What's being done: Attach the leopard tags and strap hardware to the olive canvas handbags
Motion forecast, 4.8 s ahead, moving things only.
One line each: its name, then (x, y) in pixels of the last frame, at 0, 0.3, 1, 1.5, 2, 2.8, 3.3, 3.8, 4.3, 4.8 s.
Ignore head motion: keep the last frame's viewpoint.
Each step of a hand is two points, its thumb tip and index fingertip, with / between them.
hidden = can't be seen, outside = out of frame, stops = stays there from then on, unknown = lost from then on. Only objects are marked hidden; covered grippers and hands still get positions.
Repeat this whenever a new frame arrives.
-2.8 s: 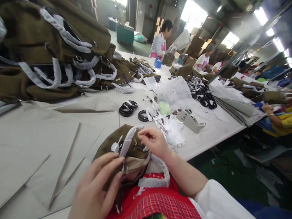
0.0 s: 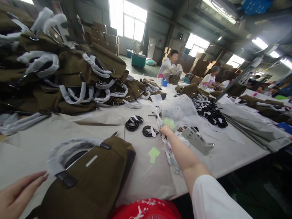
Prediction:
olive canvas handbag: (89, 181) (99, 175) (73, 199) (73, 199) (73, 199) (73, 199) (73, 199) (73, 199) (96, 185) (97, 190)
leopard tag with cord: (161, 123) (165, 118) (154, 147) (135, 171) (132, 174) (129, 171) (135, 167) (131, 183) (120, 162) (120, 165)
right hand: (160, 128)/(161, 126) (167, 117)/(167, 121) (155, 146)/(152, 149) (137, 162)/(135, 163) (135, 159)/(134, 165) (134, 164)/(132, 168) (140, 159)/(136, 162) (135, 163)/(135, 171) (115, 149)/(118, 153) (114, 153)/(116, 155)

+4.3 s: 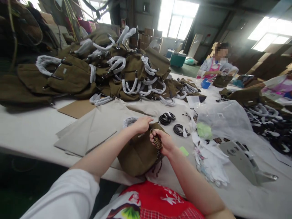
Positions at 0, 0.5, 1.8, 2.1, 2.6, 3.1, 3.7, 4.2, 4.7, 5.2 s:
olive canvas handbag: (139, 152) (139, 156) (141, 158) (142, 159) (146, 160) (141, 165) (148, 163) (207, 120) (240, 92) (240, 92)
leopard tag with cord: (157, 143) (154, 146) (153, 149) (153, 149) (159, 145) (149, 153) (166, 168) (242, 122) hidden hidden
left hand: (149, 125)/(153, 123) (143, 130)/(141, 130) (145, 141)/(145, 143) (147, 136)/(145, 143) (152, 144)/(148, 147) (154, 140)/(153, 140) (120, 127)/(124, 132) unknown
right hand: (155, 132)/(157, 136) (151, 136)/(152, 138) (153, 137)/(154, 142) (154, 136)/(152, 141) (158, 143)/(156, 125) (153, 146)/(155, 141) (170, 162)/(169, 161) (242, 110)/(239, 115) (204, 106)/(204, 106) (164, 104)/(164, 100)

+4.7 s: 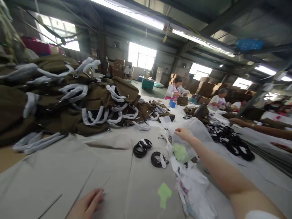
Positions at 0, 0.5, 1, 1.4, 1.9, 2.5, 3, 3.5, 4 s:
olive canvas handbag: (144, 112) (145, 114) (140, 115) (153, 193) outside outside (134, 215) (152, 217) outside
right hand: (175, 130)/(175, 129) (138, 132)/(138, 127) (148, 110)/(147, 109) (155, 123)/(151, 121) (146, 204)/(122, 215) (162, 167)/(150, 161) outside outside outside

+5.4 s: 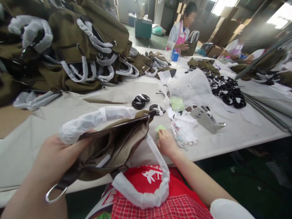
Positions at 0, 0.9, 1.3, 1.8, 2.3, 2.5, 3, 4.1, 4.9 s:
olive canvas handbag: (113, 148) (128, 141) (131, 139) (128, 137) (121, 146) (119, 145) (109, 153) (98, 151) (113, 146)
light green paper slip: (160, 130) (156, 137) hidden hidden hidden hidden hidden hidden hidden
left hand: (89, 137)/(89, 134) (122, 132)/(124, 131) (121, 131)/(123, 133) (120, 131)/(124, 129) (113, 136)/(114, 134) (112, 136)/(114, 134) (106, 140)/(108, 135) (101, 180)/(112, 156) (129, 150)/(132, 148)
right hand: (160, 140)/(158, 134) (158, 136)/(152, 136) (129, 134)/(129, 137) (130, 127)/(126, 127) (127, 135)/(128, 137) (121, 146)/(122, 145) (112, 156)/(116, 156) (104, 163)/(105, 162) (135, 141)/(128, 142)

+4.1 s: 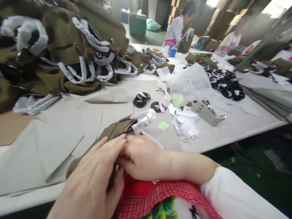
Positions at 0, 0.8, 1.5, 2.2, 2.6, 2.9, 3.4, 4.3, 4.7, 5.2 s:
olive canvas handbag: (109, 149) (121, 145) (118, 140) (122, 136) (122, 137) (123, 136) (126, 137) (122, 139) stops
thin white tag string: hidden hidden (176, 116) (163, 124) (173, 117) (175, 119) (161, 129) (149, 146) stops
left hand: (115, 176)/(125, 153) (137, 147)/(139, 145) (144, 155)/(144, 158) (156, 148)/(155, 142) (152, 144)/(150, 151) (151, 142)/(148, 149) (155, 157)/(150, 150) (147, 145)/(147, 150) stops
right hand: (116, 160)/(116, 159) (141, 138)/(134, 140) (175, 115)/(179, 117) (162, 121)/(161, 125) (172, 112)/(171, 118) (173, 120)/(173, 119) (162, 126)/(158, 129) (155, 146)/(158, 155) (155, 149)/(156, 158) (154, 149)/(156, 157)

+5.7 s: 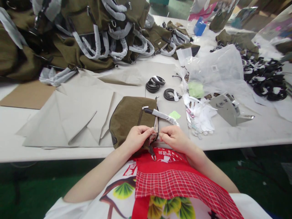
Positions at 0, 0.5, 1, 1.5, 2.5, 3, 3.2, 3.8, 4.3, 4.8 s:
olive canvas handbag: (133, 120) (133, 121) (132, 122) (131, 124) (140, 126) stops
thin white tag string: (157, 134) (158, 133) (156, 133) (157, 132) (166, 126) (161, 124) (159, 124) (157, 119) (151, 122) (151, 121)
coiled black strap with clasps: (152, 86) (152, 86) (152, 86) (152, 86) (148, 84) (132, 115) (135, 119) (132, 115) (136, 120) (138, 121)
left hand: (156, 129)/(156, 138) (156, 129)/(155, 138) (158, 131)/(157, 138) (152, 133)/(157, 131) (143, 92)/(144, 91) (118, 118)/(131, 113) (140, 119)/(144, 114) (145, 117)/(141, 119) (152, 115)/(146, 121) (154, 116)/(148, 120)
right hand: (162, 135)/(164, 143) (163, 135)/(165, 142) (157, 135)/(159, 143) (161, 136)/(160, 133) (169, 123)/(164, 129) (163, 122)/(159, 127) (163, 122)/(159, 127) (160, 124)/(157, 128) (156, 127)/(154, 132) (155, 125)/(152, 131)

